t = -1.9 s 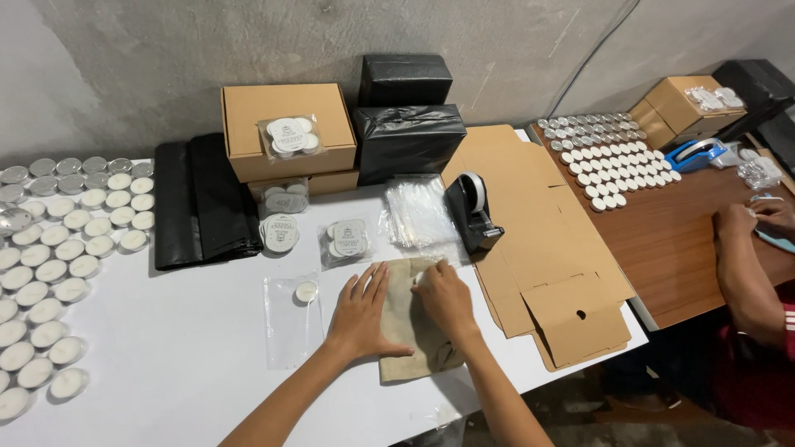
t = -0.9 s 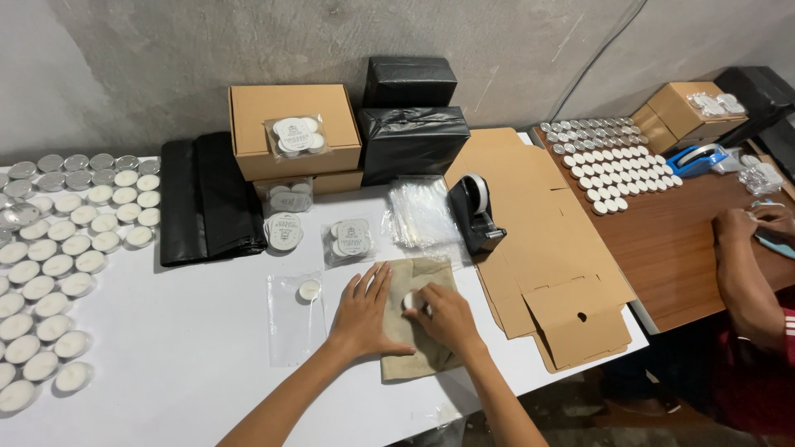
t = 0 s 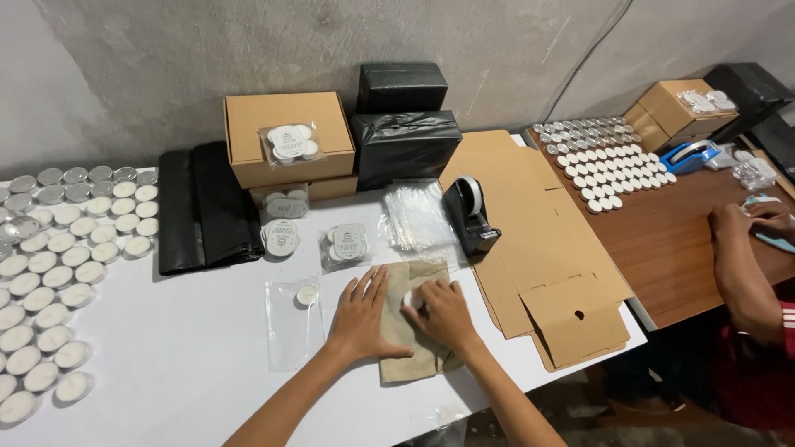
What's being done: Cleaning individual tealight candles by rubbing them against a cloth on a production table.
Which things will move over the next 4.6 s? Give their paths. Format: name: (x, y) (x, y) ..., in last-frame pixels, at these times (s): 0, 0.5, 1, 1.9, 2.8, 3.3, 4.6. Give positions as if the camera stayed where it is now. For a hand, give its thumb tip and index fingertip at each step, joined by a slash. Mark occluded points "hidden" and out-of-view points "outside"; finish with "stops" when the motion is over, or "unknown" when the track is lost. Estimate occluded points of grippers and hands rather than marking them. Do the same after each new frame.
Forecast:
white tealight candle in metal cup: (411, 300) (407, 310) (415, 302) (420, 294) (428, 294) (426, 291) (415, 291)
right hand: (406, 305)/(418, 299) (401, 317)/(411, 305) (406, 309)/(411, 294) (405, 303)/(415, 288) (412, 300)/(419, 274) (413, 299)/(420, 277) (411, 306)/(410, 267)

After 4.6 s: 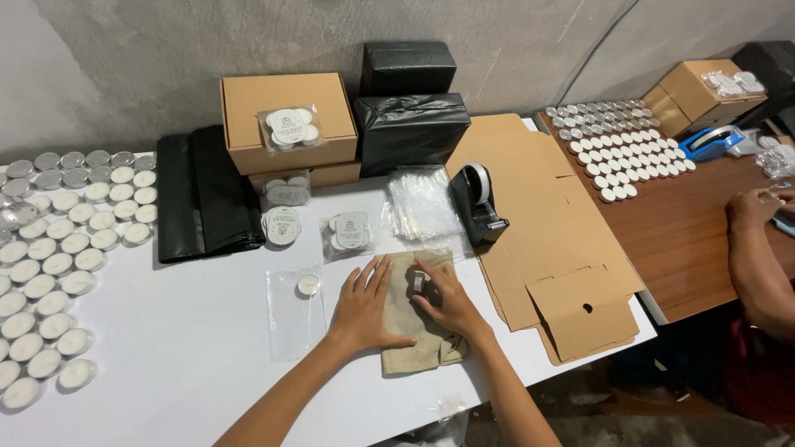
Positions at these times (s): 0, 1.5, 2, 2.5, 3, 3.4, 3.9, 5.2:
white tealight candle in metal cup: (419, 282) (423, 274) (435, 264) (416, 278) (418, 281) (420, 286) (420, 287) (412, 293)
right hand: (414, 296)/(414, 256) (415, 281)/(429, 272) (432, 273)/(438, 251) (421, 285)/(411, 263) (420, 283)/(422, 276) (408, 294)/(415, 275) (411, 292)/(415, 280) (409, 305)/(415, 284)

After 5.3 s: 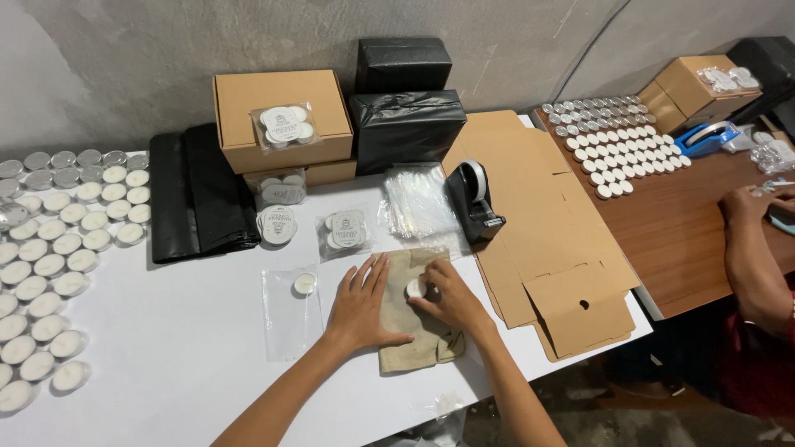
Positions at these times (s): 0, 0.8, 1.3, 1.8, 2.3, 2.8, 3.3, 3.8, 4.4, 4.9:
white tealight candle in metal cup: (416, 289) (409, 285) (407, 276) (408, 276) (433, 276) (427, 302) (428, 325) (430, 284) (411, 275) (398, 276)
right hand: (411, 299)/(422, 284) (403, 291)/(420, 280) (398, 283)/(414, 273) (404, 282)/(416, 272) (427, 282)/(442, 276) (423, 308)/(437, 300) (421, 335)/(436, 325) (424, 293)/(439, 286) (406, 284)/(420, 275) (395, 286)/(408, 274)

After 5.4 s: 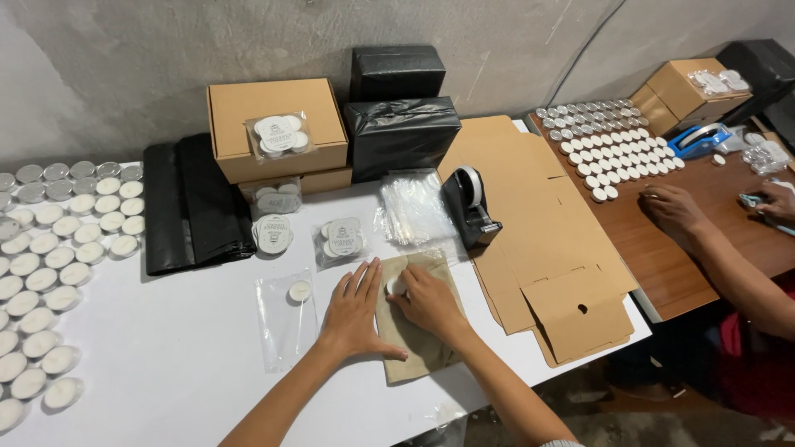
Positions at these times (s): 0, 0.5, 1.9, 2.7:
white tealight candle in metal cup: (396, 287) (414, 296) (436, 298) (394, 298)
right hand: (394, 298)/(405, 285) (409, 303)/(423, 293) (435, 310)/(442, 297) (392, 309)/(403, 298)

